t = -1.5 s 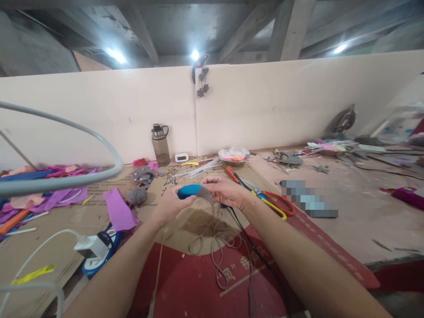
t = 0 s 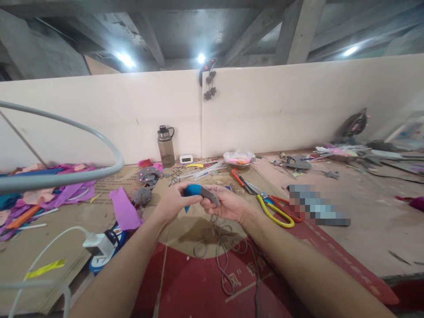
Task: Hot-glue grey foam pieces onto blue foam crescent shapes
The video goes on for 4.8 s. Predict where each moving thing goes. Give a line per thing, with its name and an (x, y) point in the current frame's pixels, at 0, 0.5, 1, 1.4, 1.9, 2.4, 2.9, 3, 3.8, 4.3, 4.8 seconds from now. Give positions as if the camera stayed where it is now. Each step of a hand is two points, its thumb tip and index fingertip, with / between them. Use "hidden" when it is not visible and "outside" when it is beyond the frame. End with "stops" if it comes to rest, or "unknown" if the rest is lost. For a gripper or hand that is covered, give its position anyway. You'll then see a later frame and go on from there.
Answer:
blue foam crescent with grey foam piece: (195, 190) (194, 188) (191, 186) (197, 191) (195, 192) (195, 192) (203, 173) (205, 173) (199, 171) (199, 174) (183, 168)
left hand: (202, 197)/(200, 189) (200, 195)/(199, 192) (198, 191)/(192, 188) (204, 198)/(198, 189) (201, 198)/(195, 191) (200, 196)/(197, 193) (196, 186)/(191, 176) (195, 185)/(197, 187) (194, 184)/(193, 186) (192, 184)/(190, 186) (174, 176)/(171, 176)
right hand: (203, 195)/(201, 194) (201, 195)/(200, 196) (210, 179)/(206, 186) (204, 186)/(206, 193) (200, 191)/(206, 197) (207, 182)/(205, 204) (208, 179)/(213, 192) (209, 179)/(212, 191) (214, 179)/(213, 185) (205, 186)/(202, 190) (210, 180)/(207, 187)

